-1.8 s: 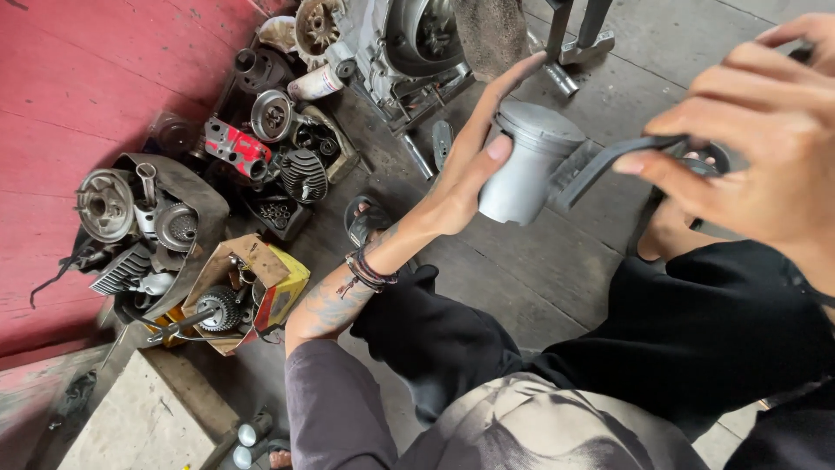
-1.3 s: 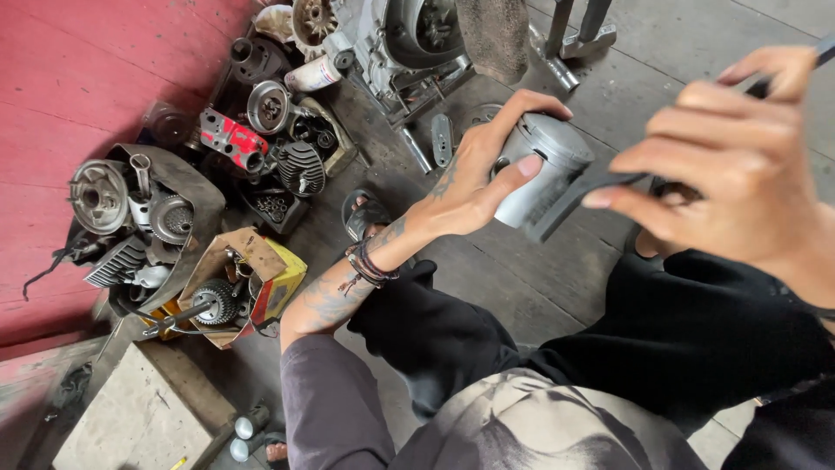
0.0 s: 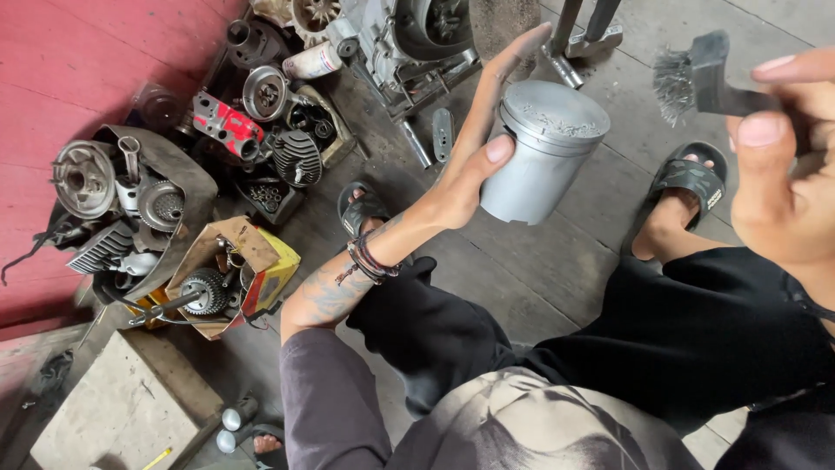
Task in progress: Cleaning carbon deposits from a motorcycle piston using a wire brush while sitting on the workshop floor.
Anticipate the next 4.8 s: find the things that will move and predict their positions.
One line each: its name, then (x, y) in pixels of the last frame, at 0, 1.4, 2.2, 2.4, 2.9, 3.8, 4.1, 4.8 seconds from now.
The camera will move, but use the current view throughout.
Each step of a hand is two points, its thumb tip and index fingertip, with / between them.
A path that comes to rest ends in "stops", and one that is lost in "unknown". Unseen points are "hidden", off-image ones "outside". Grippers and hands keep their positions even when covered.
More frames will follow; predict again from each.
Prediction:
silver metal piston: (541, 151) (540, 134) (522, 132) (521, 112) (532, 133) (525, 144) (520, 138) (517, 133)
black-handled wire brush: (763, 102) (648, 164) (647, 143) (651, 123) (661, 142) (659, 121) (669, 102) (643, 134)
left hand: (509, 150)/(535, 38) (520, 150)/(516, 38) (531, 164)/(549, 91) (467, 88)/(520, 31) (530, 148)/(550, 86) (455, 118)/(497, 25) (453, 123)/(480, 23) (460, 134)/(464, 26)
right hand: (758, 112)/(767, 68) (654, 156)/(664, 165) (645, 140)/(660, 143) (645, 120)/(667, 113) (661, 140)/(682, 134) (641, 131)/(666, 128) (652, 110)/(678, 106) (626, 146)/(645, 137)

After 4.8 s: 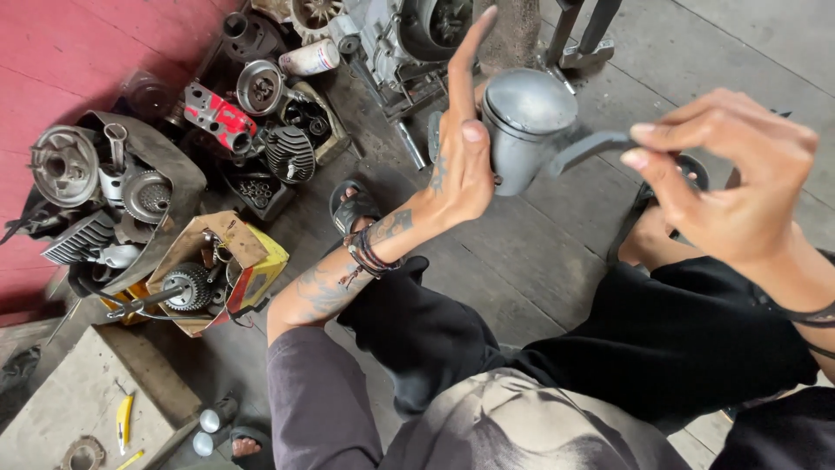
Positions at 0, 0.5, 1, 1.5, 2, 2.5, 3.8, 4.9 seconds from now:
silver metal piston: (524, 131) (521, 136) (526, 142) (524, 151) (516, 133) (524, 126) (528, 139) (525, 136)
black-handled wire brush: (642, 138) (663, 117) (660, 121) (640, 157) (640, 136) (647, 122) (637, 152) (635, 140)
left hand: (469, 129)/(476, 22) (458, 120)/(491, 20) (458, 109)/(502, 22) (461, 111)/(517, 29) (455, 125)/(475, 23) (481, 111)/(479, 25) (480, 97)/(511, 34) (482, 103)/(494, 38)
right hand: (625, 150)/(644, 141) (643, 126)/(672, 121) (641, 129)/(667, 123) (622, 170)/(645, 166) (621, 145)/(643, 139) (627, 125)/(650, 123) (634, 142)/(653, 146) (627, 141)/(648, 137)

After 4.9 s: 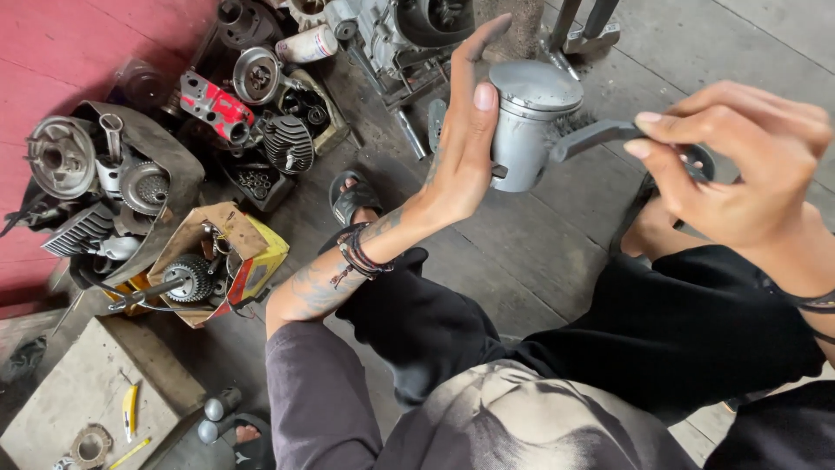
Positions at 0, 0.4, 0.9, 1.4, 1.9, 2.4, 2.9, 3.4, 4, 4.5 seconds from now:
silver metal piston: (527, 127) (535, 116) (529, 124) (528, 130) (531, 132) (522, 124) (535, 127) (535, 127) (555, 140) (544, 129)
black-handled wire brush: (642, 131) (664, 115) (646, 135) (648, 131) (638, 157) (665, 126) (666, 129) (664, 136) (706, 115) (667, 140)
left hand: (482, 92)/(495, 23) (516, 117)/(506, 17) (461, 119)/(510, 11) (465, 105)/(517, 17) (471, 111)/(519, 14) (461, 89)/(520, 18) (486, 106)/(513, 21) (500, 115)/(495, 23) (516, 125)/(523, 30) (516, 112)/(505, 20)
right hand: (633, 132)/(655, 127) (644, 120)/(671, 118) (626, 138)/(650, 136) (625, 139)/(652, 135) (611, 173)/(635, 155) (657, 122)/(678, 120) (658, 127)/(672, 118) (664, 132)/(672, 125) (700, 116)/(728, 98) (671, 144)/(688, 131)

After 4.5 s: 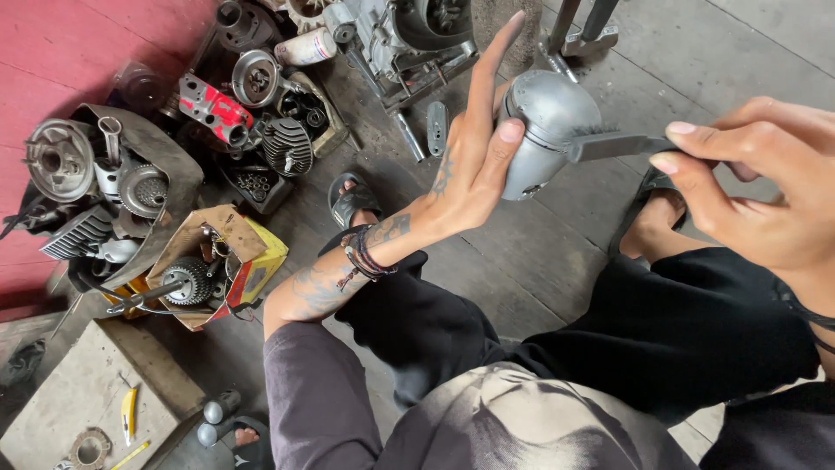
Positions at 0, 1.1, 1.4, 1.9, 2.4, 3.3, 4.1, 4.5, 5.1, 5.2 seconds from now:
silver metal piston: (543, 134) (537, 134) (531, 133) (532, 132) (527, 135) (533, 146) (529, 144) (524, 140) (532, 131) (523, 126)
black-handled wire brush: (665, 145) (637, 178) (634, 179) (646, 173) (629, 186) (674, 169) (667, 164) (658, 165) (628, 161) (647, 146)
left hand: (514, 118)/(503, 27) (497, 119)/(492, 20) (488, 125)/(483, 24) (486, 126)/(481, 23) (479, 123)/(493, 23) (481, 124)/(516, 29) (479, 128)/(497, 27) (469, 126)/(494, 23) (479, 129)/(472, 26) (474, 126)/(467, 23)
right hand: (669, 149)/(685, 136) (635, 173)/(653, 174) (631, 171)/(646, 176) (638, 167)/(669, 170) (624, 186)/(638, 180) (672, 172)/(692, 157) (667, 161)/(693, 157) (654, 165)/(677, 162) (620, 152)/(640, 158) (629, 145)/(655, 155)

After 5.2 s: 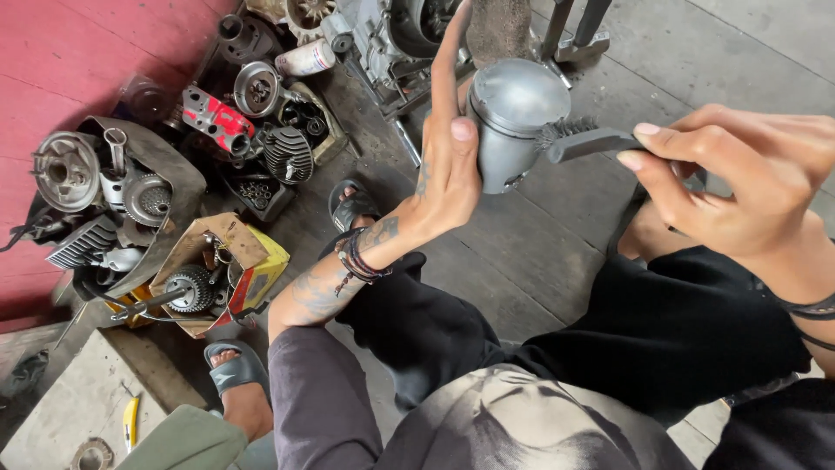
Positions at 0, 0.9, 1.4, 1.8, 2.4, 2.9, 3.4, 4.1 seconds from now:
silver metal piston: (514, 125) (510, 135) (522, 144) (548, 158) (556, 175) (606, 86) (611, 195) (607, 218)
black-handled wire brush: (639, 142) (645, 126) (624, 174) (655, 169) (743, 162) outside outside (767, 193)
left hand: (465, 126)/(456, 24) (452, 126)/(466, 26) (468, 124)/(478, 29) (521, 124)/(529, 46) (534, 138)/(539, 64) (569, 48)/(633, 42) (592, 204)/(632, 152) (596, 248)/(599, 176)
right hand: (621, 142)/(647, 151) (629, 131)/(652, 120) (613, 170)/(628, 175) (662, 174)/(649, 170) (747, 171)/(762, 140) outside outside (730, 196)/(770, 179)

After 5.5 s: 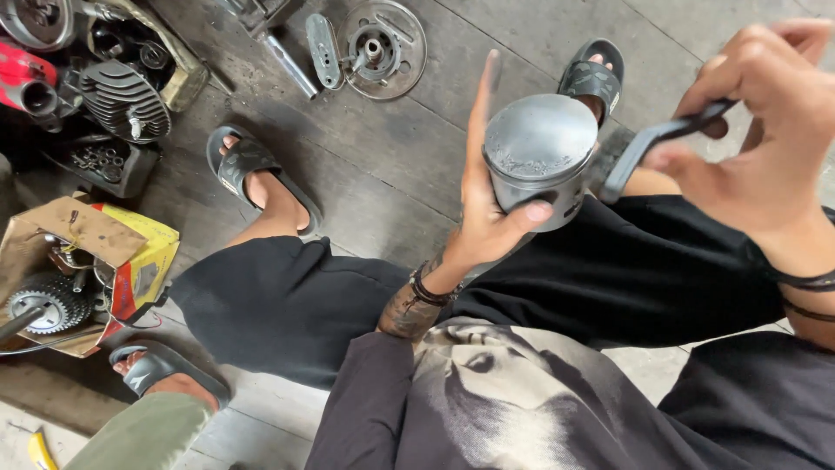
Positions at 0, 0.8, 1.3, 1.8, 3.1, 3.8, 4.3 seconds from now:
black-handled wire brush: (685, 125) (661, 148) (660, 150) (645, 153) (634, 181) (652, 152) (645, 143)
left hand: (558, 203)/(491, 82) (526, 178)/(524, 80) (523, 180)/(515, 79) (495, 167)/(512, 77) (469, 191)/(492, 86) (477, 168)/(504, 82) (469, 157)/(505, 76)
right hand: (623, 159)/(690, 126) (593, 181)/(665, 152) (599, 188)/(675, 145) (603, 188)/(671, 142) (562, 197)/(637, 185) (593, 190)/(670, 153) (595, 177)/(676, 137)

